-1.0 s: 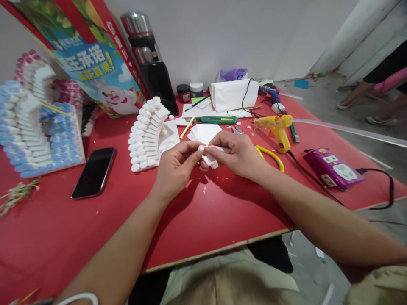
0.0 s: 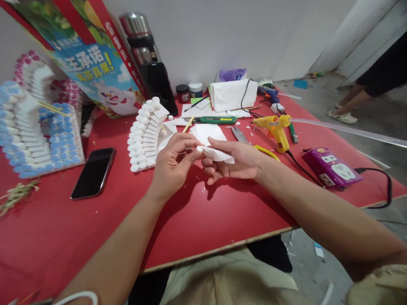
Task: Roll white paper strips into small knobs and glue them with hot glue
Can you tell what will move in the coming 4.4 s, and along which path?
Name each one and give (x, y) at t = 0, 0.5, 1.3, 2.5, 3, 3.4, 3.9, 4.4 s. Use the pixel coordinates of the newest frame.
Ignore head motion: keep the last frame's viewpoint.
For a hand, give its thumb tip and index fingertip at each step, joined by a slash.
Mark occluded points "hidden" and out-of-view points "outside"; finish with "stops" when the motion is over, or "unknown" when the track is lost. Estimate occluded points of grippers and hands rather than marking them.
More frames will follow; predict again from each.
white paper strip rolled into a knob: (213, 154) (209, 156) (206, 153) (206, 155) (203, 155) (203, 152) (208, 153) (206, 157)
left hand: (201, 151)/(204, 149) (202, 152)/(200, 151) (205, 152)/(199, 154) (203, 155)/(199, 156) (203, 155)/(200, 157) (202, 154)/(198, 156) (202, 154)/(197, 154) (205, 155)/(202, 156)
right hand: (207, 137)/(206, 156) (204, 152)/(208, 158) (203, 160)/(204, 151) (208, 148)/(206, 143) (204, 153)/(203, 162) (207, 156)/(198, 151) (211, 139)/(213, 148) (204, 154)/(203, 165)

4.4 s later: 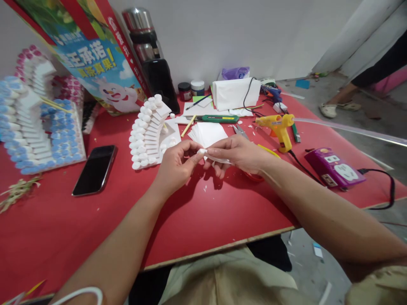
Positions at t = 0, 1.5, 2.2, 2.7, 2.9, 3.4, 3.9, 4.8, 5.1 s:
left hand: (207, 154)/(205, 154) (210, 158)/(207, 154) (209, 155)/(210, 152) (209, 155)/(209, 150) (208, 153)/(211, 145) (210, 153)/(210, 153) (211, 156)/(210, 155) (205, 148)/(206, 147) (207, 149)/(206, 148)
right hand: (207, 152)/(206, 163) (209, 157)/(211, 165) (210, 154)/(212, 161) (210, 154)/(212, 164) (210, 151)/(210, 160) (208, 152)/(215, 160) (208, 156)/(214, 163) (208, 145)/(209, 151) (204, 150)/(211, 152)

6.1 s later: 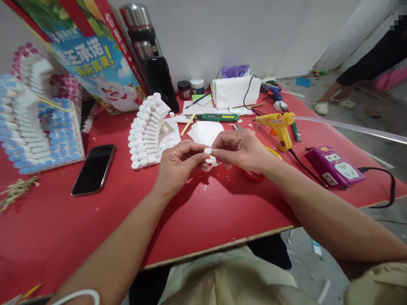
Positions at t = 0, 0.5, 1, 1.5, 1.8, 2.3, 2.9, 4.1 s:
right hand: (210, 155)/(216, 157) (208, 153)/(215, 154) (210, 154)/(212, 159) (209, 151)/(215, 156) (212, 138)/(219, 146) (210, 145)/(213, 147) (209, 150)/(216, 151) (208, 150)/(211, 150)

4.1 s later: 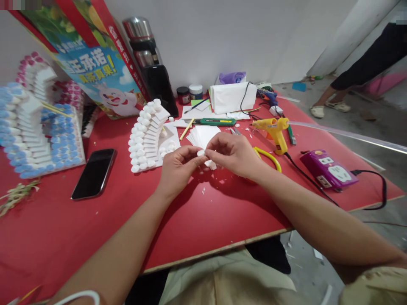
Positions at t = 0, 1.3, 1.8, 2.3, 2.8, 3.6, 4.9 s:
white paper strip rolled into a knob: (203, 154) (190, 147) stops
yellow hot glue gun: (273, 130) hidden (236, 144) (228, 148) (226, 149) (227, 149) (231, 146)
left hand: (210, 156)/(204, 155) (194, 147)/(191, 151) (192, 146)/(189, 148) (196, 148)/(192, 149) (196, 148)/(191, 149) (197, 148)/(193, 150) (194, 147)/(190, 148)

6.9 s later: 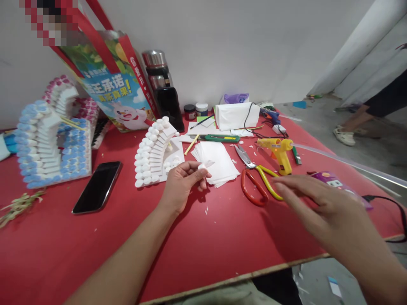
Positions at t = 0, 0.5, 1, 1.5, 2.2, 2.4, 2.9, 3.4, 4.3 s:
white paper strip rolled into a knob: (204, 167) (202, 164) (203, 165) (204, 168) (204, 171) (204, 173) (203, 175) (202, 175) (197, 171)
left hand: (208, 170)/(204, 171) (205, 167)/(202, 168) (208, 169)/(203, 168) (208, 169)/(205, 170) (210, 171)/(202, 176) (211, 171)/(203, 176) (210, 178)/(198, 179) (212, 181)/(200, 182) (204, 173)/(201, 181)
right hand: (276, 188)/(272, 182) (207, 168)/(201, 166) (208, 167)/(204, 166) (210, 169)/(204, 168) (213, 173)/(201, 171) (214, 174)/(202, 171) (212, 180)/(199, 174) (209, 184)/(198, 175) (217, 180)/(199, 172)

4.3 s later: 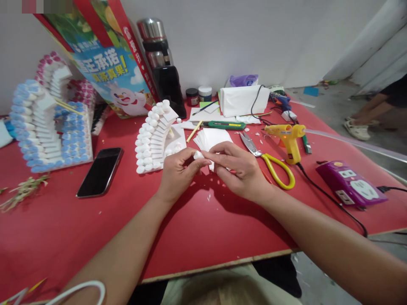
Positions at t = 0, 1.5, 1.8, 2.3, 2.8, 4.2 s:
white paper strip rolled into a knob: (200, 157) (210, 159) (211, 161) (211, 160) (207, 153) (207, 158)
scissors with red and yellow handles: (263, 160) (263, 160) (263, 160) (263, 160) (260, 161) (241, 180)
left hand: (207, 159)/(204, 167) (212, 162)/(216, 158) (213, 163)/(217, 160) (215, 163)/(218, 157) (208, 156)/(207, 152) (217, 161)/(212, 155)
right hand: (221, 166)/(201, 157) (213, 158)/(215, 164) (214, 159)/(219, 165) (209, 157)/(218, 163) (257, 165)/(264, 162) (228, 194)/(236, 170)

